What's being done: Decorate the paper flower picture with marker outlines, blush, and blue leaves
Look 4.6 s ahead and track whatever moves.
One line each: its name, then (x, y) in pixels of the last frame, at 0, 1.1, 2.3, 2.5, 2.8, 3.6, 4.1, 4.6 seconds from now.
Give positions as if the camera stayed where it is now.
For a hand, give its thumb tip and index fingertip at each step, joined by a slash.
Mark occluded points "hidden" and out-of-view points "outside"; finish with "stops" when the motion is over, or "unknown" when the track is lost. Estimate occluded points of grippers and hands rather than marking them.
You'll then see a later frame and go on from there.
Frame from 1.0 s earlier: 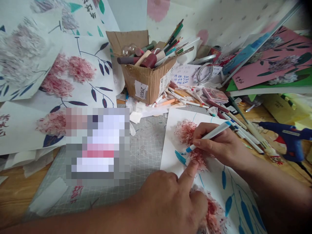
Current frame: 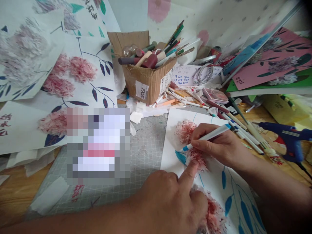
white marker with blue ends: (207, 137) (208, 138) (215, 133) (239, 123) (269, 135) (282, 172) (250, 154) (242, 142)
left hand: (191, 213)/(187, 206) (191, 211)/(188, 203) (192, 211)/(187, 205) (195, 216)/(184, 204) (192, 200)/(181, 193) (176, 167)/(172, 155) (172, 170)/(168, 161) (175, 164)/(171, 150)
right hand: (192, 141)/(195, 144) (194, 141)/(197, 145) (203, 134)/(206, 136) (227, 121)/(227, 124) (249, 132)/(240, 127) (266, 165)/(254, 158) (244, 159)/(234, 151) (236, 148)/(229, 141)

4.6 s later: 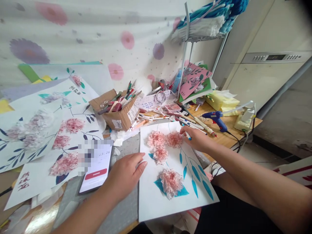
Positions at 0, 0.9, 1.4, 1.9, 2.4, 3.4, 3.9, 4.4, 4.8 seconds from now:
white marker with blue ends: (186, 133) (175, 143) (169, 144) (169, 146) (174, 137) (171, 148) (171, 147) (175, 145) (171, 147)
paper picture with pink flowers and bright blue leaves: (171, 164) (158, 161) (160, 164) stops
left hand: (144, 160)/(145, 155) (138, 172)/(138, 173) (136, 171)/(136, 172) (137, 172)/(136, 172) (136, 174)/(138, 172) (136, 172)/(137, 174) (136, 173)/(137, 175) (136, 171)/(136, 176) (137, 174)/(137, 177)
right hand: (185, 138)/(180, 135) (168, 144)/(170, 146) (162, 147)/(166, 148) (162, 150)/(165, 150) (167, 139)/(171, 141) (164, 151)/(167, 152) (164, 150)/(167, 151) (167, 147)/(172, 150) (164, 150)/(167, 151)

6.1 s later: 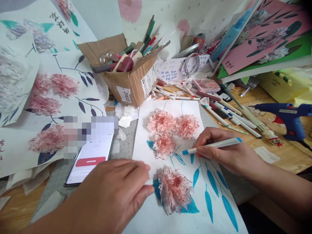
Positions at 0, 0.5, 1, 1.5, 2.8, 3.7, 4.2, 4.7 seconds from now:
right hand: (196, 148)/(202, 151) (196, 149)/(203, 153) (197, 146)/(205, 151) (197, 148)/(205, 153) (200, 152)/(208, 155) (201, 151)/(208, 154) (201, 149)/(209, 152) (194, 147)/(198, 149)

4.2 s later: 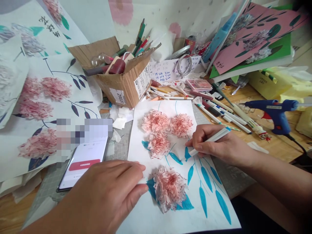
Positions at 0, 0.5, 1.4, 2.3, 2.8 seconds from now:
white marker with blue ends: (208, 143) (200, 141) (209, 145) (213, 147) (210, 147)
right hand: (193, 147)/(201, 149) (187, 145)/(191, 147) (195, 149)/(204, 151) (197, 151)/(209, 156) (196, 151)/(207, 156)

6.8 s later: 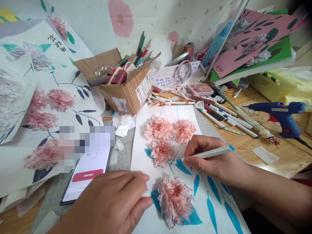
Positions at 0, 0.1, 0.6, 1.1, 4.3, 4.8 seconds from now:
white marker with blue ends: (204, 155) (202, 156) (202, 156) (212, 139) (203, 141) (201, 140)
right hand: (184, 159)/(192, 161) (182, 160)/(189, 161) (183, 158)/(190, 160) (191, 139)/(199, 145) (187, 142)/(190, 142) (185, 141)/(189, 143)

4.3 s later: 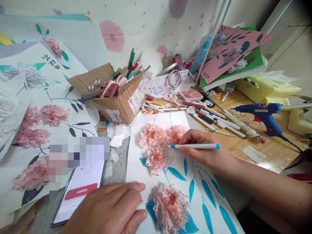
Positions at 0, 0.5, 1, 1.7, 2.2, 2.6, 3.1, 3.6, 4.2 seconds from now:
white marker with blue ends: (194, 146) (193, 145) (194, 146) (196, 147) (200, 144) (193, 142) (187, 142) (191, 141) (192, 141)
right hand: (180, 148)/(183, 148) (178, 147)/(182, 149) (179, 148)/(182, 150) (181, 150)/(185, 154) (185, 147)/(190, 152) (179, 144)/(182, 146) (175, 144)/(178, 145) (177, 144)/(181, 147) (178, 145)/(182, 147)

